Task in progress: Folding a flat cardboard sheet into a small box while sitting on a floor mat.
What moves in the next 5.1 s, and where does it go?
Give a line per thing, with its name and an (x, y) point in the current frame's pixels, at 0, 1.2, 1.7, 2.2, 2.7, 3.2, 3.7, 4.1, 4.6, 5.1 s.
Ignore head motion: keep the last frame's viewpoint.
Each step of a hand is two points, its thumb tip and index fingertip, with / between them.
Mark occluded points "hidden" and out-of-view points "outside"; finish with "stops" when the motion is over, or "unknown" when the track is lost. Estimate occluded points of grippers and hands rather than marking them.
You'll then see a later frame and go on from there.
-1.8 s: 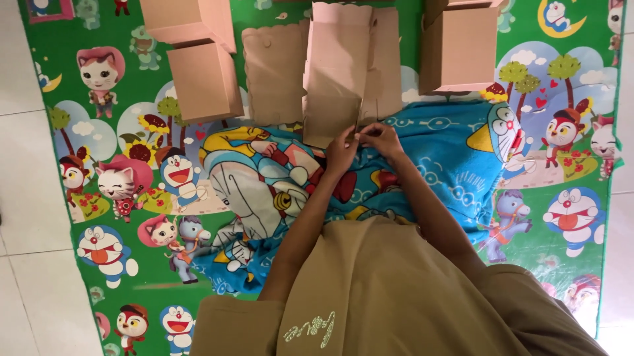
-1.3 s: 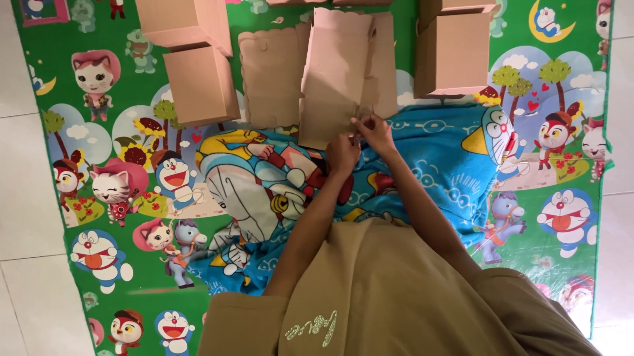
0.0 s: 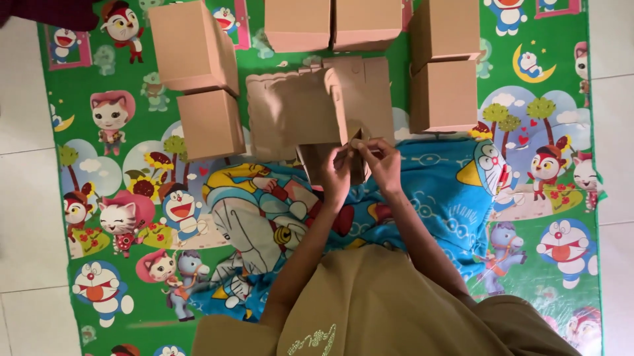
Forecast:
brown cardboard folding box: (329, 129) (321, 160) (351, 107) (344, 113) (359, 120) (338, 127) (338, 129) (334, 125) (337, 121) (340, 124)
left hand: (353, 154)/(349, 145) (360, 179)/(356, 162) (370, 156)/(364, 150) (349, 116)/(336, 110) (322, 114)/(327, 111) (356, 155)/(358, 152) (348, 158)/(346, 158) (340, 150)/(338, 147) (346, 149)/(347, 146) (352, 152)/(353, 148)
right hand: (358, 147)/(361, 147) (356, 163)/(374, 154) (371, 151)/(374, 164) (395, 158)/(396, 136) (405, 132)/(413, 119) (370, 136)/(388, 134) (368, 149)/(368, 152) (372, 153)/(372, 157) (355, 150)/(360, 153) (361, 151)/(361, 154)

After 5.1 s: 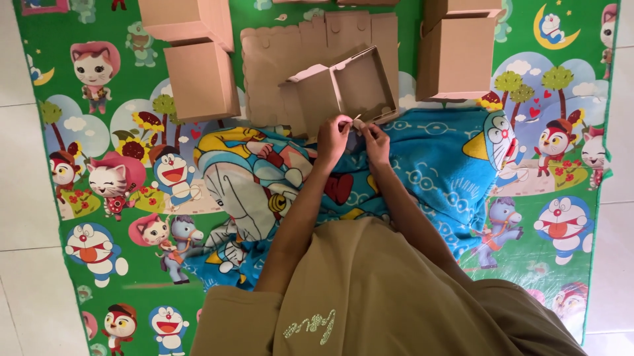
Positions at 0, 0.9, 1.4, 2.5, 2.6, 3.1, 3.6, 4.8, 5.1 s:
brown cardboard folding box: (339, 94) (341, 96) (335, 92) (341, 86) (339, 83) (346, 85) (354, 84) (360, 75) (360, 71)
left hand: (351, 125)/(351, 121) (352, 129)/(352, 126) (349, 125)/(351, 115) (354, 113)/(351, 114) (356, 103)/(351, 105) (368, 91)/(360, 92) (340, 152)/(337, 144) (354, 129)/(349, 127) (355, 129)/(348, 119)
right hand: (359, 124)/(360, 127) (356, 127)/(359, 128) (357, 128)/(358, 126) (361, 121)/(362, 123) (361, 121)/(362, 122) (344, 131)/(346, 112) (358, 129)/(373, 112) (357, 129)/(357, 128) (364, 129)/(360, 127)

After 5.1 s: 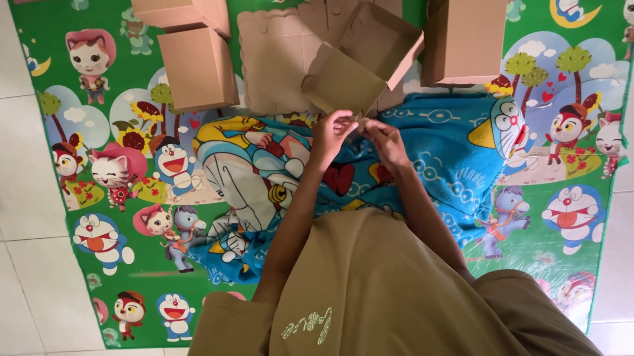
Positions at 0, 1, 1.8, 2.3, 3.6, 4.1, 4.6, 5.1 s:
brown cardboard folding box: (363, 61) (362, 65) (365, 74) (367, 88) (344, 86) (335, 83) (333, 91) (328, 93)
left hand: (358, 123)/(351, 112) (346, 123)/(351, 119) (340, 127)/(335, 118) (321, 92)/(316, 78) (372, 135)/(365, 127) (364, 113)/(365, 105) (362, 123)/(364, 118) (358, 128)/(353, 126)
right hand: (367, 123)/(363, 121) (363, 124)/(365, 116) (352, 123)/(354, 125) (350, 137)/(353, 142) (377, 123)/(401, 98) (359, 123)/(378, 114) (367, 121)/(370, 117) (361, 131)/(361, 124)

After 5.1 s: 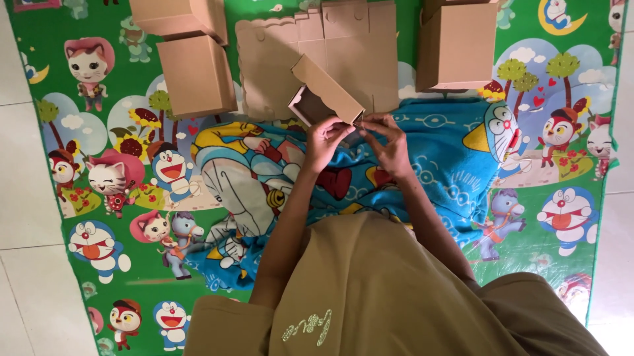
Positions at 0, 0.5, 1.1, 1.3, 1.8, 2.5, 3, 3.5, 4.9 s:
brown cardboard folding box: (327, 95) (335, 100) (344, 89) (346, 93) (349, 87) (340, 96) (339, 96) (338, 94) (250, 63)
left hand: (357, 129)/(352, 128) (369, 135)/(364, 125) (338, 100)/(343, 92) (306, 103)/(314, 89) (311, 93)/(311, 68) (302, 96)/(299, 95) (317, 102)/(306, 106) (324, 102)/(304, 109) (246, 106)/(249, 113)
right hand: (360, 133)/(360, 125) (359, 132)/(369, 124) (368, 105)/(387, 80) (372, 110)/(387, 80) (383, 103)/(394, 69) (355, 132)/(347, 120) (350, 133)/(355, 110) (363, 114)/(373, 97) (383, 125)/(379, 114)

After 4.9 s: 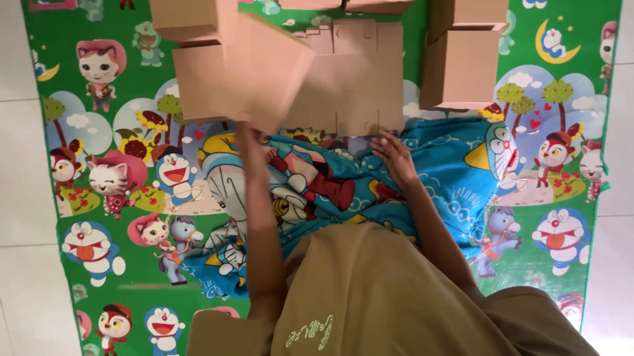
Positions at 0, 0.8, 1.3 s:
brown cardboard folding box: (266, 71) (202, 75) (204, 76)
left hand: (258, 112)/(260, 119) (200, 101)/(207, 115) (182, 119)/(194, 128)

